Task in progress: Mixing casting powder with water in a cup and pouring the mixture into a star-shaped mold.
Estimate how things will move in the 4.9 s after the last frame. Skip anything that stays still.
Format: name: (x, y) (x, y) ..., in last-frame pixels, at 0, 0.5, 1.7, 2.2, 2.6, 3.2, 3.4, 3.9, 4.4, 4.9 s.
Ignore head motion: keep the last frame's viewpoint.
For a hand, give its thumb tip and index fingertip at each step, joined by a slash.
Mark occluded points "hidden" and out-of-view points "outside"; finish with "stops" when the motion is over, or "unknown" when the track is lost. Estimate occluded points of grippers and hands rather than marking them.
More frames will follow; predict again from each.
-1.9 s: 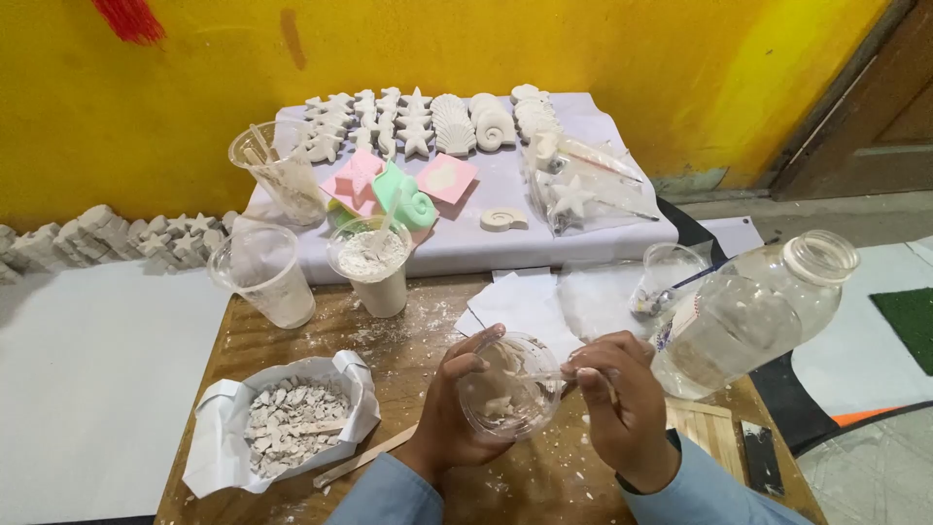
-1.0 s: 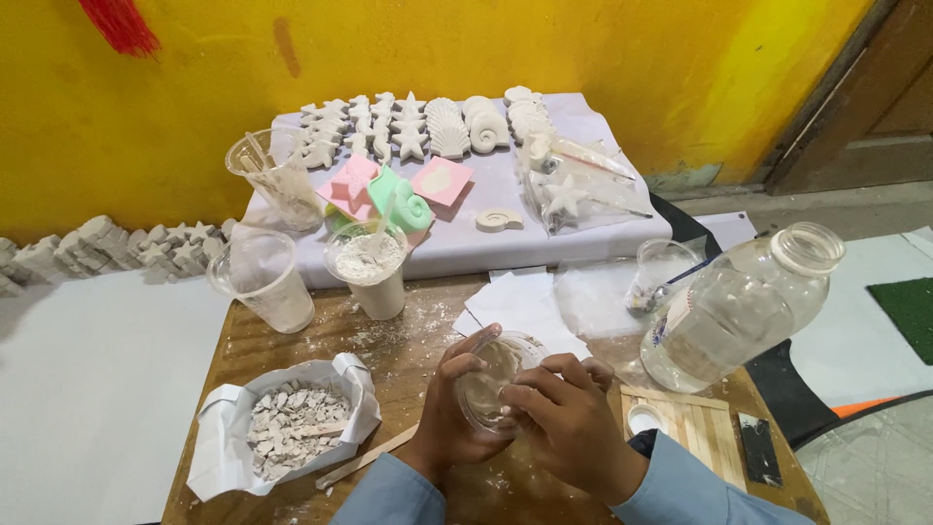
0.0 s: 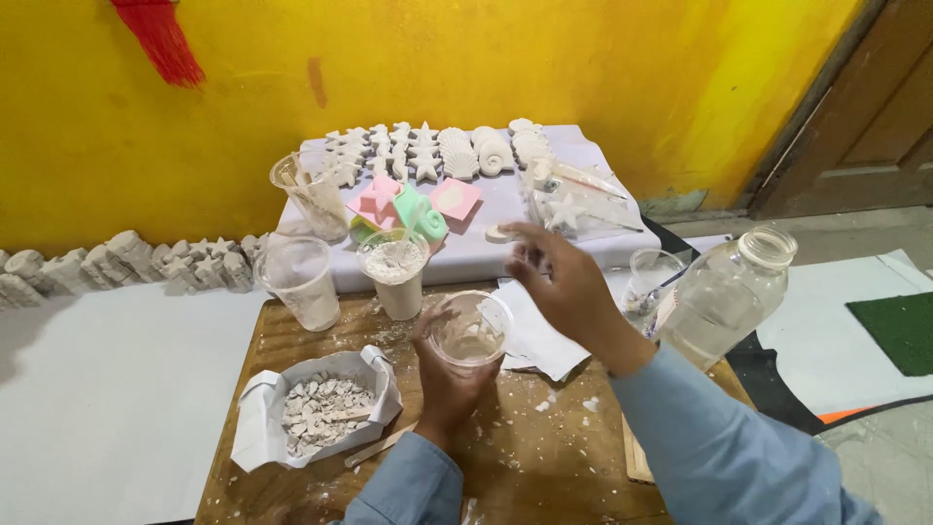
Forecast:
clear plastic mixing cup with plaster paste: (468, 331) (457, 322) (451, 319) (449, 322) (450, 321) (442, 320) (439, 319) (453, 327) (474, 343) (509, 361)
plaster-coated stirrer: hidden hidden hidden hidden hidden hidden hidden (478, 350) (480, 362) (516, 358)
clear plastic powder spoon: (402, 245) (403, 237) (465, 295) (408, 242) (424, 240) (448, 220) (456, 275) (407, 252) (395, 249) (395, 249)
left hand: (503, 357)/(435, 314) (496, 333)/(413, 306) (492, 338)/(397, 311) (488, 332)/(409, 307) (489, 329)/(407, 306) (481, 320)/(394, 305) (479, 321)/(390, 308) (492, 338)/(415, 318) (510, 359)/(448, 343) (530, 381)/(494, 348)
right hand: (505, 258)/(507, 227) (409, 209)/(408, 218) (482, 283)/(477, 285) (419, 217)/(413, 214) (449, 202)/(441, 216) (512, 176)/(486, 191) (475, 231)/(468, 246) (423, 241)/(420, 242) (508, 424)/(493, 359) (531, 361)/(528, 353)

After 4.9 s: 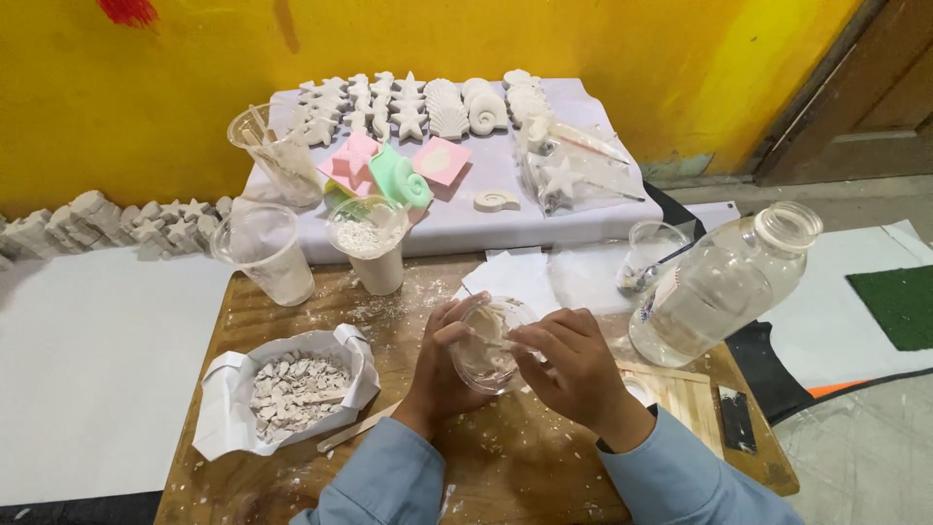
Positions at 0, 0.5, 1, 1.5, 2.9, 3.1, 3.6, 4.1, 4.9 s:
right hand: (515, 349)/(512, 340) (517, 358)/(508, 365) (523, 343)/(511, 348) (531, 347)/(517, 363) (524, 348)/(510, 354) (520, 348)/(507, 351) (527, 343)/(512, 351) (522, 355)/(506, 360) (525, 348)/(504, 357)

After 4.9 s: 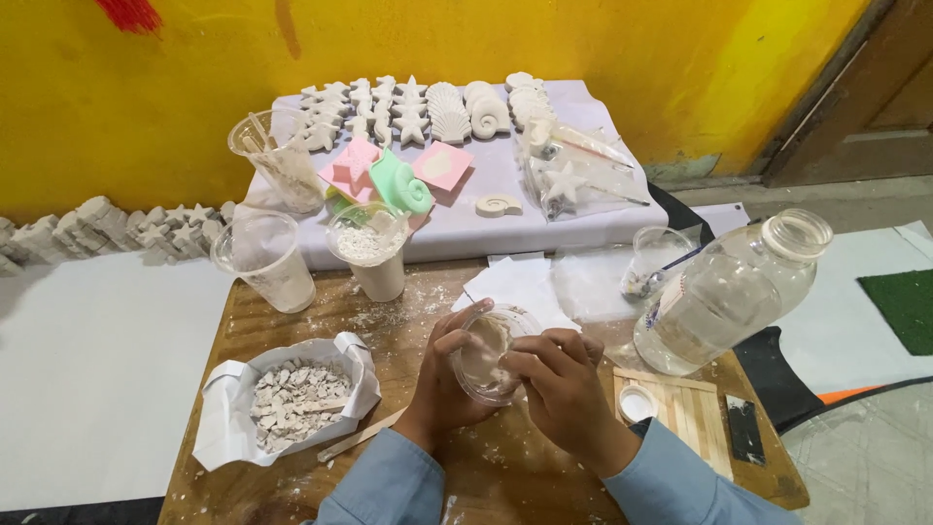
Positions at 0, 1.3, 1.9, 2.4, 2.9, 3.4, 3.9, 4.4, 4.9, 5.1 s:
plaster-coated stirrer: (496, 363) (499, 357) (494, 340) (497, 362) (496, 344) (496, 345) (495, 358) (500, 346) (501, 346) (505, 360)

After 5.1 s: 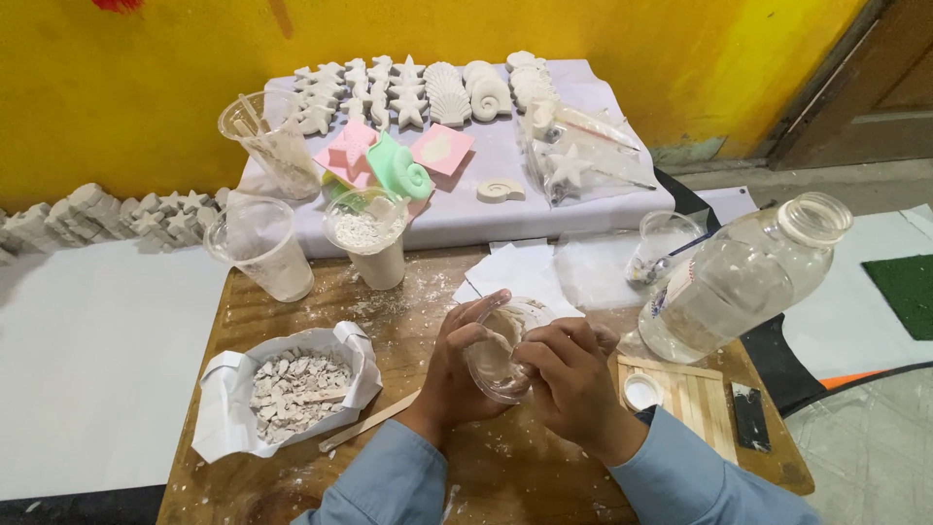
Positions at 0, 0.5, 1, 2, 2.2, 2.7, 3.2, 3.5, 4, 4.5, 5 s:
right hand: (534, 354)/(519, 360) (543, 352)/(525, 356) (535, 357)/(518, 362) (541, 350)/(518, 360) (539, 349)/(521, 351) (552, 347)/(525, 356) (551, 351)/(525, 354) (549, 353)/(530, 358) (532, 358)/(517, 362) (548, 349)/(528, 354) (546, 353)/(525, 354)

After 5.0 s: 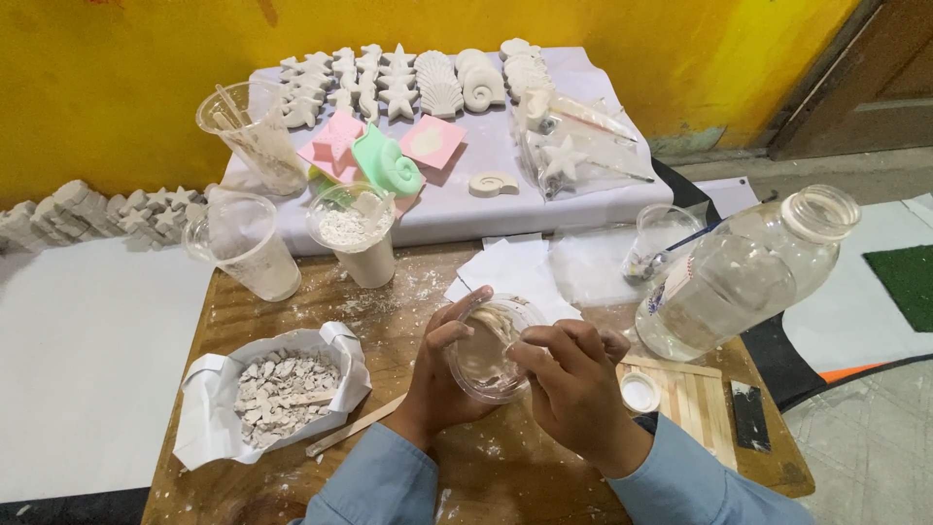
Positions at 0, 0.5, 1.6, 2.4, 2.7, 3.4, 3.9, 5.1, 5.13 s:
plaster-coated stirrer: (499, 340) (498, 346) (507, 366) (500, 339) (502, 344) (498, 363) (501, 363) (498, 348) (500, 359)

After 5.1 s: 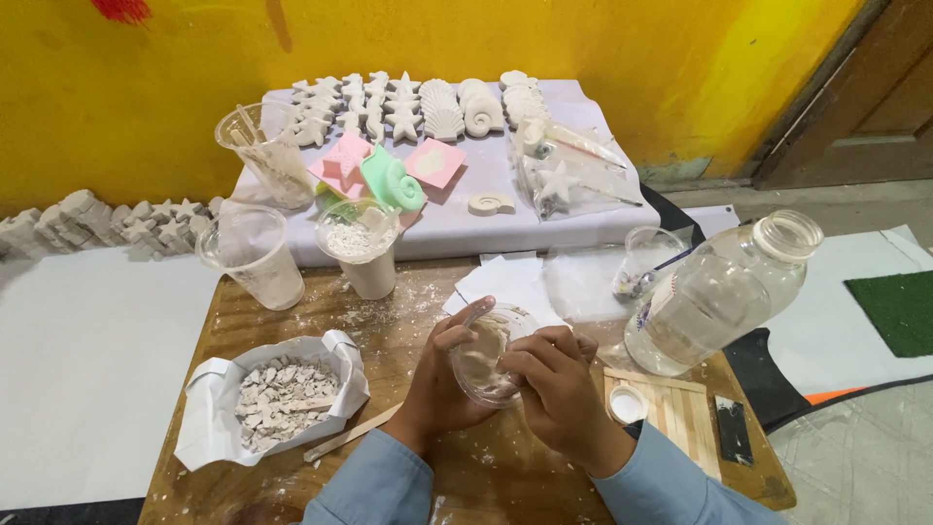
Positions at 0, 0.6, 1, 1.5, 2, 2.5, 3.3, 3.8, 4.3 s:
plaster-coated stirrer: (496, 366) (495, 362) (498, 350) (498, 363) (497, 363) (496, 351) (498, 343) (498, 351) (499, 360)

